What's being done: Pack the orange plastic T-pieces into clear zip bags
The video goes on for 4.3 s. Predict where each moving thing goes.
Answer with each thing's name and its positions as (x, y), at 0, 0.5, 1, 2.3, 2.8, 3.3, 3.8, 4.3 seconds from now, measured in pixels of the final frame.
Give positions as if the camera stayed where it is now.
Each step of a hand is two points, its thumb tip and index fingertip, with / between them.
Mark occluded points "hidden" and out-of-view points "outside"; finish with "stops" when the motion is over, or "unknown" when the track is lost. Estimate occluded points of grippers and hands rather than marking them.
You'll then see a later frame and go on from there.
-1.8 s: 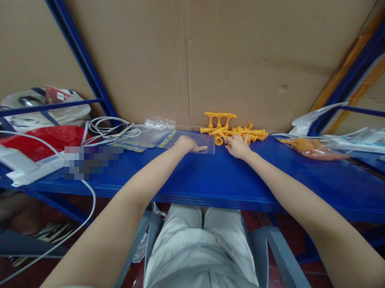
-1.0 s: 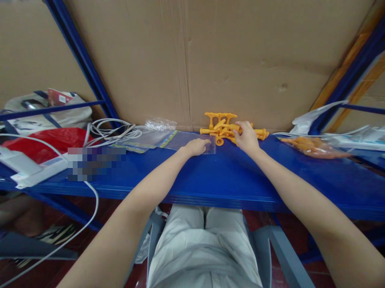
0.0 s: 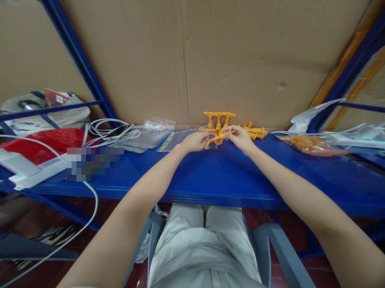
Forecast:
clear zip bag: (185, 142) (187, 140) (186, 138) (183, 135) (187, 134) (186, 137) (187, 143) (188, 143)
orange plastic T-piece: (218, 138) (210, 142) (202, 140) (188, 136) (182, 136) (175, 141) (176, 145) (177, 145)
orange plastic T-piece: hidden hidden hidden hidden hidden hidden (217, 139) (222, 123)
left hand: (204, 141)/(207, 142) (203, 139)/(208, 140) (198, 135)/(204, 127) (164, 133)/(164, 131) (172, 133)/(171, 126) (171, 135)/(171, 134) (167, 140)/(165, 140) (168, 140)/(168, 135)
right hand: (223, 133)/(221, 131) (207, 147)/(206, 144) (198, 148)/(196, 143) (195, 143)/(192, 138) (187, 142)/(188, 138) (204, 133)/(201, 136) (212, 141)/(216, 136) (226, 121)/(227, 118)

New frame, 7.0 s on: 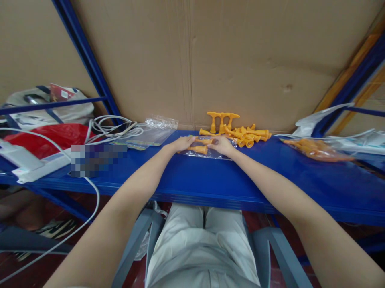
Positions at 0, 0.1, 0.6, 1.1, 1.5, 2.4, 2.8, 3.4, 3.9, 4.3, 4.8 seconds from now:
clear zip bag: (203, 148) (203, 148) (203, 148) (202, 147) (201, 146) (199, 146) (198, 144) stops
orange plastic T-piece: (197, 150) (197, 149) (197, 149) (195, 148) (193, 149) (189, 149) (189, 148) stops
orange plastic T-piece: (203, 142) (203, 142) (203, 141) (201, 141) (200, 140) (197, 139) (195, 139) (192, 137) stops
left hand: (194, 137)/(195, 139) (195, 137)/(196, 138) (195, 137)/(197, 137) (196, 137)/(195, 141) (194, 138)/(195, 138) (190, 137)/(190, 140) (188, 136)/(188, 139) (183, 136)/(184, 137) stops
right hand: (207, 145)/(208, 145) (207, 145)/(208, 144) (208, 143)/(210, 140) (201, 146)/(206, 149) (199, 152)/(199, 151) (199, 154)/(195, 152) (209, 139)/(205, 140) (233, 137)/(232, 135) (235, 137)/(235, 132) (234, 137)/(234, 132) (231, 142)/(233, 135)

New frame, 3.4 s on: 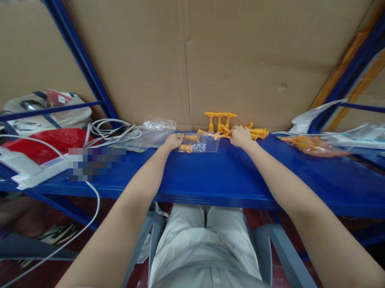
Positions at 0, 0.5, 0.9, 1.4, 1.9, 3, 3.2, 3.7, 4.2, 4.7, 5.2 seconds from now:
orange plastic T-piece: hidden hidden hidden (229, 137) (227, 137) (226, 131) (233, 122) (226, 144) (228, 147) (209, 145) (211, 136)
left hand: (182, 136)/(183, 138) (181, 137)/(183, 137) (180, 138)/(182, 138) (181, 137)/(183, 138) (181, 138)/(183, 137) (180, 138)/(183, 138) (181, 138)/(183, 137) (181, 138)/(183, 137) (180, 138)/(183, 137) (182, 137)/(183, 139) (191, 138)/(191, 144)
right hand: (231, 136)/(230, 134) (233, 136)/(233, 131) (232, 136)/(232, 131) (229, 141)/(231, 135) (229, 138)/(232, 133) (227, 129)/(229, 124) (230, 123)/(233, 116) (217, 144)/(215, 135) (229, 150)/(230, 148) (215, 146)/(214, 146) (216, 138)/(216, 138)

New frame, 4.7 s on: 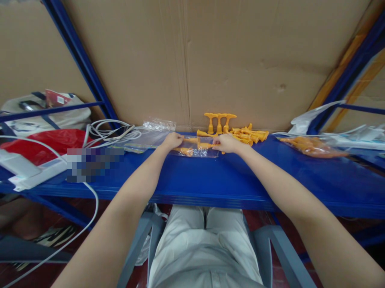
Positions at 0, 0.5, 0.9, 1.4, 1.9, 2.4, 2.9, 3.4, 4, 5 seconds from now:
orange plastic T-piece: (190, 140) (193, 142) (193, 142) (194, 143) (194, 144) stops
orange plastic T-piece: (209, 146) (211, 137) (211, 142) (211, 142) (212, 141) (205, 142) (205, 143) (204, 141) (206, 140) (207, 139)
left hand: (181, 138)/(183, 140) (191, 139)/(191, 145) (187, 137)/(189, 137) (188, 138)/(188, 142) (189, 140)/(190, 144) (194, 141)/(196, 144) (191, 140)/(190, 140) (191, 139)/(191, 137) (197, 137)/(199, 136) (203, 136)/(204, 132)
right hand: (214, 146)/(214, 147) (215, 139)/(216, 139) (215, 143)/(216, 144) (215, 143)/(216, 145) (215, 142)/(216, 143) (211, 144)/(210, 145) (209, 144)/(214, 141) (210, 147)/(213, 146) (211, 140)/(210, 136) (208, 139)/(209, 137)

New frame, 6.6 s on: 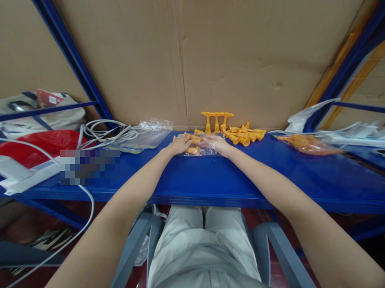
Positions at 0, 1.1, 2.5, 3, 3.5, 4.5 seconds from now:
orange plastic T-piece: (194, 142) (195, 142) (188, 139) (188, 139) (186, 138) (191, 142)
orange plastic T-piece: hidden hidden (219, 143) (217, 133) (210, 141) (203, 146)
left hand: (191, 140)/(190, 135) (193, 140)/(194, 142) (187, 139)/(186, 142) (187, 139)/(186, 143) (181, 137)/(179, 136) (191, 134)/(189, 137)
right hand: (201, 139)/(200, 139) (206, 141)/(200, 137) (222, 141)/(214, 140) (221, 134)/(213, 129) (212, 143)/(204, 137) (203, 144)/(199, 140)

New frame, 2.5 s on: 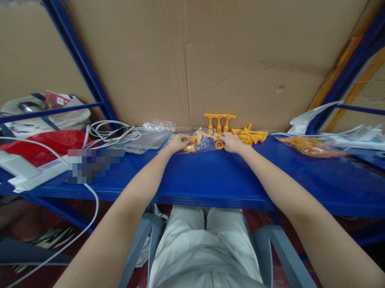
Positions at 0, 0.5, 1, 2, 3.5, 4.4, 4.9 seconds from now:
orange plastic T-piece: (221, 144) (220, 134) (213, 143) (205, 148) stops
orange plastic T-piece: hidden hidden hidden hidden (234, 138) (225, 144) (224, 146)
left hand: (189, 141)/(189, 143) (189, 140)/(189, 144) (184, 138)/(181, 137) (194, 135)/(192, 138) (185, 139)/(182, 136) stops
right hand: (224, 143)/(216, 141) (224, 135)/(215, 130) (214, 145)/(206, 138) (206, 146)/(201, 141) (237, 139)/(237, 136) (231, 143)/(222, 140) (231, 142)/(226, 145)

